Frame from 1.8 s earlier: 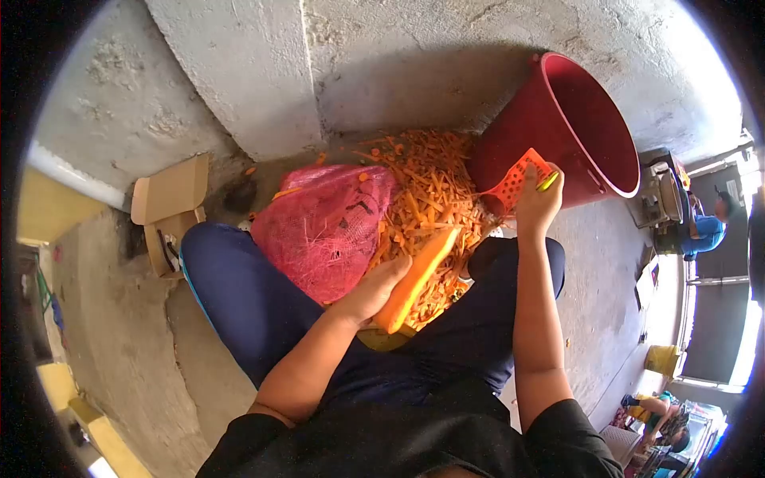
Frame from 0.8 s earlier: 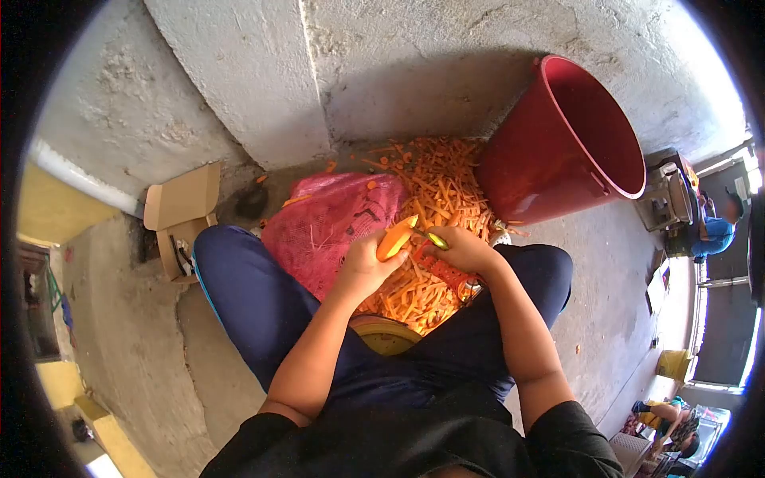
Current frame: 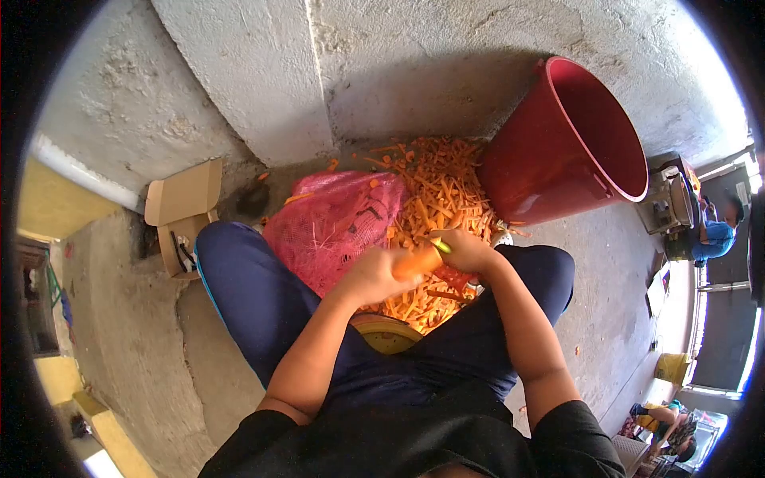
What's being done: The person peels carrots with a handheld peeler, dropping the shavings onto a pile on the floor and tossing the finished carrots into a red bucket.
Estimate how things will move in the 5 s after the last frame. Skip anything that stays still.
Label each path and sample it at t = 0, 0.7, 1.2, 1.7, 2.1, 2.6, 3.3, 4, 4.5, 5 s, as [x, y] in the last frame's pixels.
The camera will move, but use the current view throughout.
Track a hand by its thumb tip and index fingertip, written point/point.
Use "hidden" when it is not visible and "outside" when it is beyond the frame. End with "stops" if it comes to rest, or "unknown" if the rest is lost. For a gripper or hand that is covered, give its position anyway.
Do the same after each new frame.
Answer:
peeled carrot: [415, 264] [404, 240] [407, 250] [399, 241] [406, 241] [407, 243] [408, 247] [436, 279] [422, 260] [409, 240]
orange plastic peeler: [454, 275] [443, 269] [437, 275] [448, 282] [452, 283] [444, 286] [442, 291] [443, 266] [444, 247] [452, 277]
knife with yellow-green handle: [440, 245] [445, 213] [443, 230] [425, 247] [429, 250] [427, 249] [427, 248] [420, 249] [450, 215] [434, 239]
left hand: [423, 287]/[419, 270] [400, 253]/[403, 230] [413, 271]/[408, 248] [409, 256]/[407, 235] [413, 258]/[414, 238] [419, 253]/[415, 237] [416, 262]/[413, 251] [435, 292]/[438, 278] [437, 283]/[436, 268] [426, 247]/[421, 239]
right hand: [430, 253]/[433, 244] [428, 237]/[415, 227] [425, 246]/[419, 240] [431, 258]/[427, 247] [433, 257]/[427, 245] [428, 254]/[432, 247] [428, 258]/[428, 252] [424, 260]/[427, 254] [443, 222]/[448, 221] [441, 246]/[442, 239]

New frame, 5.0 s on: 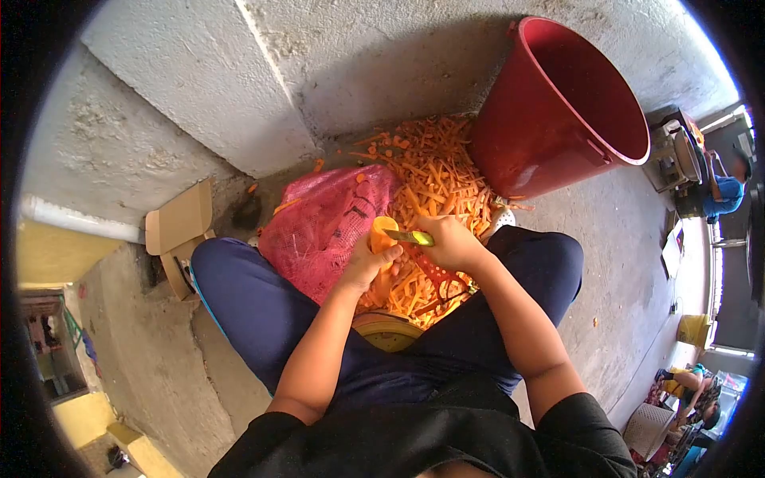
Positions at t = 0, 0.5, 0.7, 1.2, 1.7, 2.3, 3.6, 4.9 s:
peeled carrot: [384, 243] [391, 245] [393, 244] [388, 245] [397, 253] [400, 285] [423, 265] [413, 253]
orange plastic peeler: [438, 274] [428, 253] [437, 256] [440, 273] [438, 265] [453, 207] [482, 182] [442, 200]
knife with yellow-green handle: [414, 237] [422, 222] [426, 215] [409, 246] [418, 229] [476, 179] [523, 167] [476, 175]
left hand: [401, 249]/[398, 239] [409, 263]/[406, 254] [412, 262]/[409, 250] [398, 264]/[395, 246] [409, 270]/[402, 249] [389, 304]/[396, 280] [432, 280]/[430, 253] [428, 273]/[425, 249]
right hand: [422, 242]/[423, 235] [424, 232]/[430, 228] [430, 224]/[435, 220] [420, 249]/[420, 240] [424, 236]/[429, 229] [462, 180]/[469, 185] [503, 159]/[497, 162] [458, 178]/[456, 187]

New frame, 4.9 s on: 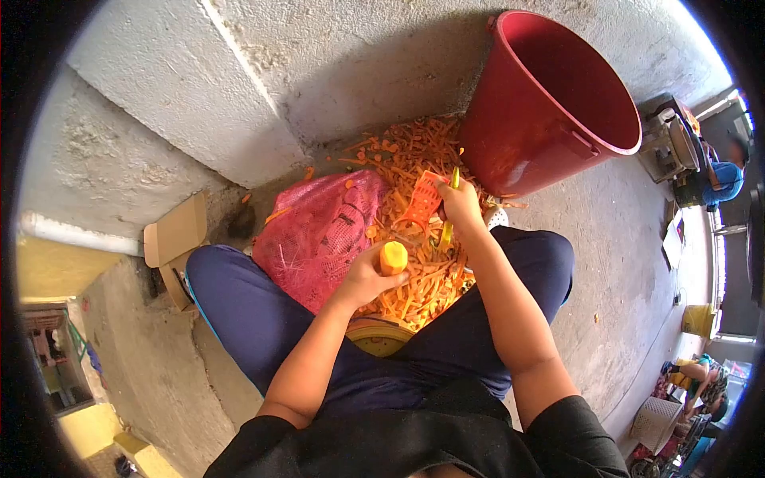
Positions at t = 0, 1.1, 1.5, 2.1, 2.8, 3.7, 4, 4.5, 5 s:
orange plastic peeler: [422, 203] [441, 183] [428, 174] [410, 179] [388, 180] [382, 186] stops
knife with yellow-green handle: [455, 176] [474, 156] [461, 147] [436, 147] [410, 147] [401, 157] stops
pink mesh sack: [319, 235] [319, 235] [319, 244] [331, 253] [320, 238] [325, 239] [328, 241] [324, 239] [320, 235]
left hand: [407, 277]/[404, 253] [354, 257]/[359, 252] [259, 249]/[263, 252] [333, 273]/[330, 279] [256, 244]/[263, 235] [296, 230]/[302, 231] [301, 254]/[306, 257] [287, 234]/[291, 238] [306, 255]/[306, 260]
right hand: [437, 180]/[436, 189] [457, 160]/[458, 165] [440, 151]/[443, 157] [416, 151]/[421, 157] [391, 152]/[397, 157] [385, 160]/[398, 166] [382, 161]/[394, 167] [385, 165]/[395, 169] [382, 160]/[392, 161]

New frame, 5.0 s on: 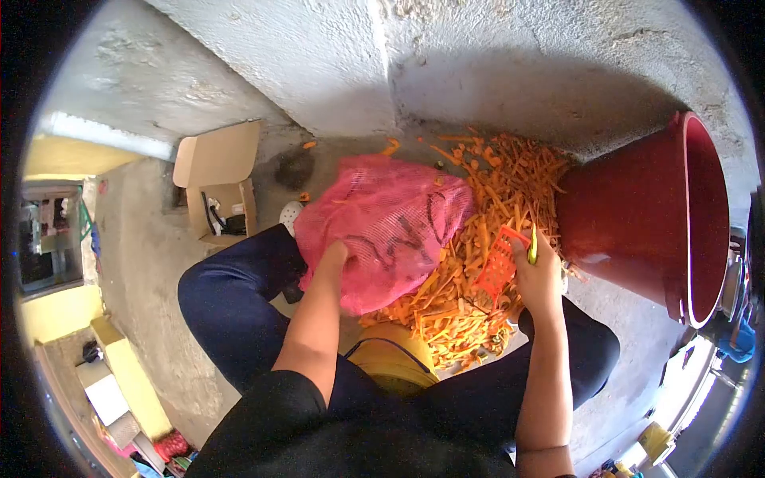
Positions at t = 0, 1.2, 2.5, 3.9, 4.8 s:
carrot with green stem: hidden [401, 418] [432, 357] [447, 406] [440, 360]
orange plastic peeler: [498, 265] [497, 331] [516, 327] [563, 285] [461, 366]
knife with yellow-green handle: [533, 243] [558, 306] [567, 314] [602, 288] [509, 346]
pink mesh sack: [382, 229] [368, 290] stops
left hand: [361, 252]/[359, 259] [362, 415]/[391, 375] [421, 329]/[452, 337] [452, 381]/[471, 393] [434, 326]/[464, 331]
right hand: [517, 239]/[523, 239] [524, 311]/[516, 300] [544, 302]/[535, 296] [591, 274]/[588, 278] [488, 337]/[496, 333]

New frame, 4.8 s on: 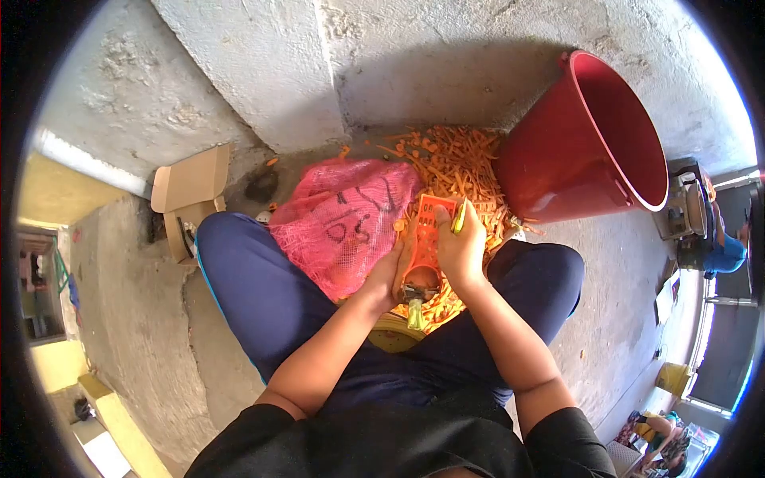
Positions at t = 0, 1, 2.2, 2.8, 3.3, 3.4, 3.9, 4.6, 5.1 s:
carrot with green stem: [415, 272] [412, 269] [406, 271] [416, 293] [406, 265] [406, 268] [412, 284] [406, 272] [411, 273]
orange plastic peeler: [428, 244] [459, 203] [419, 247] [474, 182] [427, 224] [419, 237] [445, 207] [411, 247] [470, 182]
knife with yellow-green handle: [460, 213] [501, 184] [458, 214] [502, 163] [461, 194] [451, 205] [476, 186] [445, 223] [502, 171]
left hand: [400, 238]/[427, 240] [401, 239]/[427, 249] [400, 239]/[425, 240] [407, 255]/[427, 255] [398, 234]/[423, 238] [398, 236]/[423, 241] [405, 250]/[428, 257] [397, 241]/[419, 242] [401, 241]/[424, 248]
right hand: [440, 206]/[446, 207] [477, 177]/[474, 175] [429, 212]/[433, 208] [486, 161]/[493, 164] [425, 205]/[422, 200] [417, 213]/[417, 206] [447, 189]/[453, 179] [410, 227]/[413, 217] [473, 166]/[475, 162]

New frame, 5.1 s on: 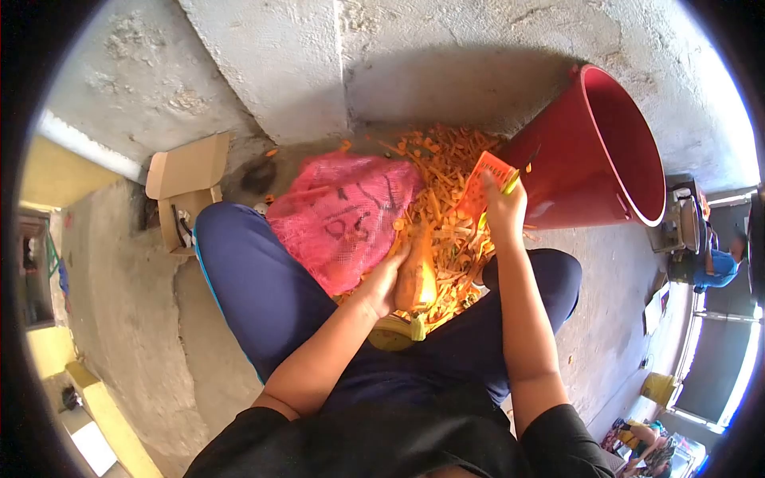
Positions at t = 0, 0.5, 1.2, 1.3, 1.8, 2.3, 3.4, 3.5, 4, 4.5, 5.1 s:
carrot with green stem: [416, 275] [411, 276] [408, 274] [410, 273] [413, 270] [409, 270] [421, 285] [412, 273] [406, 265] [418, 282] [402, 262]
orange plastic peeler: [480, 188] [421, 250] [424, 244] [425, 245] [452, 215] [433, 238] [488, 186] [477, 196] [427, 248] [489, 180] [425, 246]
knife with yellow-green handle: [513, 179] [453, 225] [464, 220] [463, 221] [499, 199] [471, 216] [521, 179] [517, 189] [461, 224] [523, 170] [467, 225]
left hand: [408, 243]/[429, 250] [406, 239]/[429, 243] [404, 240]/[429, 245] [405, 239]/[430, 246] [402, 237]/[429, 252] [404, 238]/[430, 249] [412, 250]/[438, 263] [404, 241]/[433, 251] [400, 232]/[429, 236] [407, 250]/[433, 262] [398, 231]/[426, 235]
right hand: [485, 172]/[487, 169] [424, 228]/[427, 218] [429, 220]/[427, 213] [430, 221]/[429, 212] [460, 194]/[460, 191] [437, 214]/[437, 208] [497, 171]/[498, 172] [484, 182]/[482, 180] [429, 224]/[430, 218] [498, 166]/[501, 165] [431, 220]/[429, 220]

